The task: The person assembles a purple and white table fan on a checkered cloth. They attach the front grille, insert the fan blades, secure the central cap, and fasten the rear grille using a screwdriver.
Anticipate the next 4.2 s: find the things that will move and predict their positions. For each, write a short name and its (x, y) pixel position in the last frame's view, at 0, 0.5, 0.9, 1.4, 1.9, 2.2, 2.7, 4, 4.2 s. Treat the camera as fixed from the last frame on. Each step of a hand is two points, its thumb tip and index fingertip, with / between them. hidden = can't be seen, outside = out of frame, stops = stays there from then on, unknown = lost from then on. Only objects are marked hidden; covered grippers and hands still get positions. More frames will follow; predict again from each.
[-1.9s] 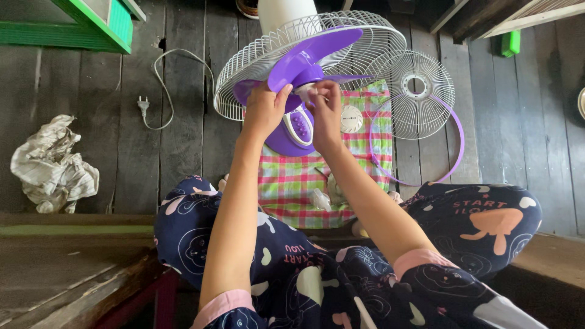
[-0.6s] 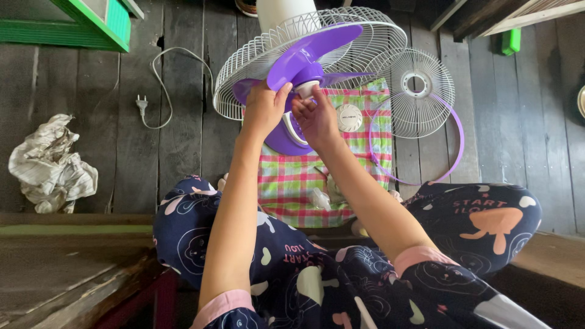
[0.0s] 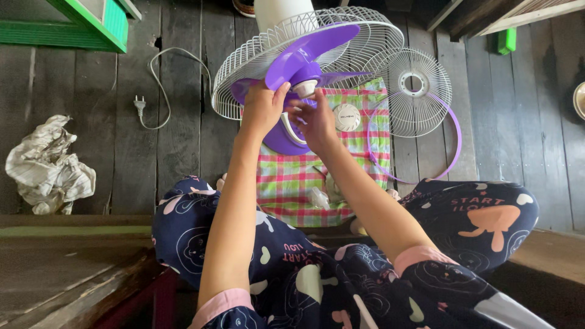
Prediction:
right hand: (318, 93)/(310, 97) (303, 91)/(316, 88) (316, 90)/(296, 98) (319, 90)/(304, 97) (311, 93)/(309, 94) (332, 92)/(325, 95) (310, 88)/(307, 92) (311, 89)/(303, 94) (318, 90)/(304, 96)

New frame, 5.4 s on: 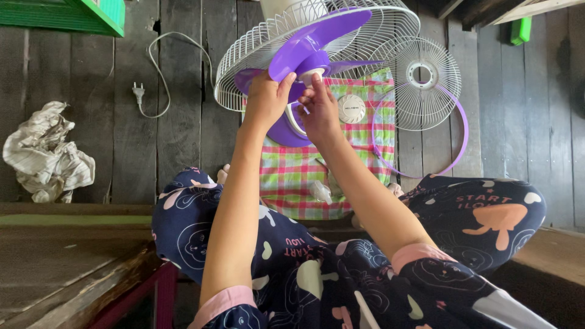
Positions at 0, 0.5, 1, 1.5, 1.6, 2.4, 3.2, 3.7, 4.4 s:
purple and white table fan: (305, 58) (306, 58) (306, 58) (305, 56) (303, 61) (304, 57) (308, 60) (308, 54) (319, 35)
white blade locking cap: (312, 76) (312, 76) (312, 76) (312, 76) (311, 79) (311, 78) (320, 57) stops
left hand: (293, 74)/(288, 77) (293, 74)/(287, 79) (295, 74)/(290, 76) (294, 74)/(290, 71) (294, 74)/(289, 72) (296, 73)/(293, 70) (226, 78)/(225, 66) (231, 91)/(231, 77) (232, 34)/(234, 28)
right hand: (319, 77)/(311, 86) (321, 73)/(306, 83) (325, 70)/(304, 84) (317, 76)/(304, 89) (314, 76)/(304, 91) (299, 85)/(316, 95) (388, 50)/(417, 22) (387, 6)/(381, 6) (408, 22)/(405, 10)

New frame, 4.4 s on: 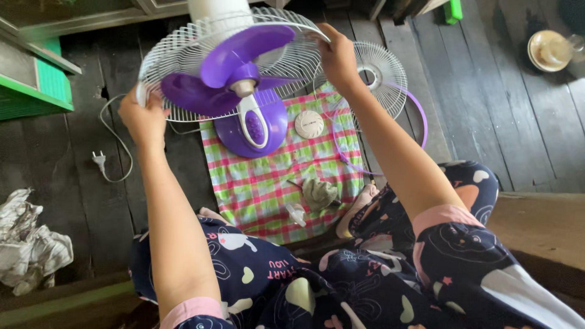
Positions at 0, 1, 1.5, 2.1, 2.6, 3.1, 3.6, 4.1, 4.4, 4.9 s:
purple and white table fan: (238, 71) (241, 83) stops
purple plastic rim ring: (379, 130) (379, 130) (379, 130) (379, 119) (404, 112) (387, 127) (311, 163) (292, 157) (270, 155) (279, 152)
small grey-green rag: (319, 194) (319, 194) (319, 194) (319, 194) (319, 194) (319, 194) (319, 194) (319, 194) (319, 190) (324, 138)
left hand: (155, 91)/(156, 85) (261, 154)/(260, 147) (290, 165)/(289, 159) (295, 169)/(293, 165) (305, 164)/(305, 157) (345, 151)/(341, 135) (312, 151)/(307, 142) (272, 156)/(275, 153) (264, 159)/(267, 158) (276, 156)/(279, 156)
right hand: (317, 39)/(311, 29) (355, 132)/(352, 129) (348, 148)/(347, 145) (337, 150)/(340, 150) (358, 140)/(368, 137) (357, 130)/(362, 127) (331, 139)/(330, 130) (324, 172)/(323, 168) (326, 204)/(322, 194) (331, 158)/(329, 149)

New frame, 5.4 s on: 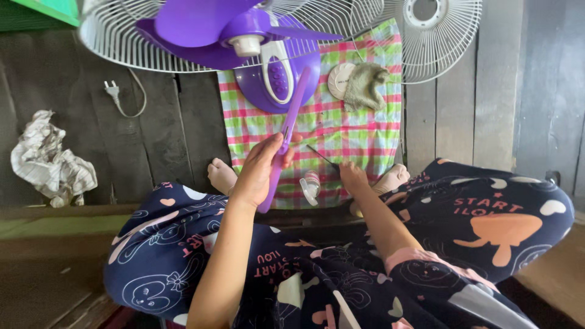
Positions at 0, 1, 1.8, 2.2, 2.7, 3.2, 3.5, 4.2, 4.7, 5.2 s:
purple plastic rim ring: (285, 139) (224, 171) (228, 182) (237, 184) (234, 180) (232, 182) (224, 182) stops
black-handled screwdriver: (329, 162) (327, 182) (302, 234) (296, 245) (294, 245) (294, 242) (290, 246) (299, 220) (294, 230) (300, 216)
left hand: (278, 136)/(297, 140) (231, 147)/(243, 135) (233, 162)/(247, 149) stops
right hand: (345, 172)/(344, 166) (358, 183)/(359, 166) (341, 215)/(346, 191) (337, 218)/(344, 199) (336, 219)/(344, 198) (337, 218)/(345, 196) (336, 218)/(344, 201) (338, 213)/(344, 199) (331, 225)/(339, 208) (341, 199)/(333, 204)

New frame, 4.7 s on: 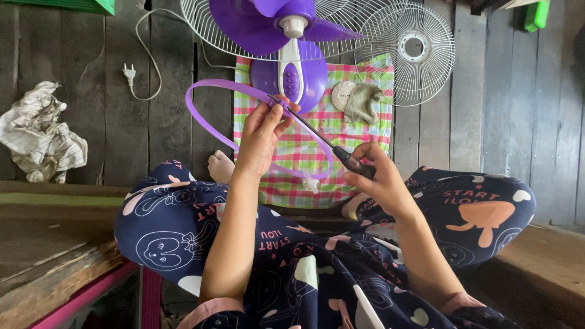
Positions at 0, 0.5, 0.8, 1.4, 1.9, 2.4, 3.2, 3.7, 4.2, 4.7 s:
purple plastic rim ring: (260, 128) (261, 128) (262, 125) (250, 102) (219, 111) (262, 150) (304, 22) (294, 10) (288, 10) (290, 7)
black-handled screwdriver: (335, 150) (335, 148) (336, 151) (336, 160) (321, 172) stops
left hand: (278, 106)/(287, 100) (278, 106)/(287, 101) (282, 107)/(292, 103) (237, 98)/(247, 87) (217, 102)/(210, 87) (249, 118)/(252, 108) (183, 6)/outside outside outside (187, 6)/(183, 5)
right hand: (348, 175)/(356, 162) (356, 157)/(347, 165) (356, 158)/(347, 169) (335, 173)/(340, 161) (328, 164)/(325, 161) (330, 115)/(335, 94) outside/(422, 5) outside outside (391, 9)/(398, 8)

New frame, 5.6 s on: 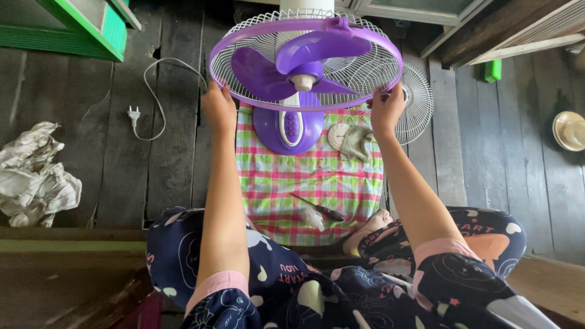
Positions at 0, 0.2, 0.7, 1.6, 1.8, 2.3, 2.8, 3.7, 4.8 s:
purple plastic rim ring: (306, 66) (308, 69) (317, 74) (317, 81) (318, 82) (318, 84) (316, 93) (309, 78) (302, 62)
left hand: (227, 87)/(221, 83) (235, 92)/(231, 90) (260, 101)/(256, 98) (285, 106)/(282, 101) (290, 108)/(286, 101) (299, 108)/(297, 103) (283, 109)/(279, 102) (251, 104)/(250, 99) (228, 35)/(225, 24)
right hand: (376, 88)/(382, 88) (373, 91)/(376, 90) (359, 95)/(360, 97) (354, 96)/(352, 97) (353, 94)/(351, 96) (353, 97)/(350, 99) (355, 96)/(353, 96) (359, 97)/(356, 100) (380, 40)/(388, 33)

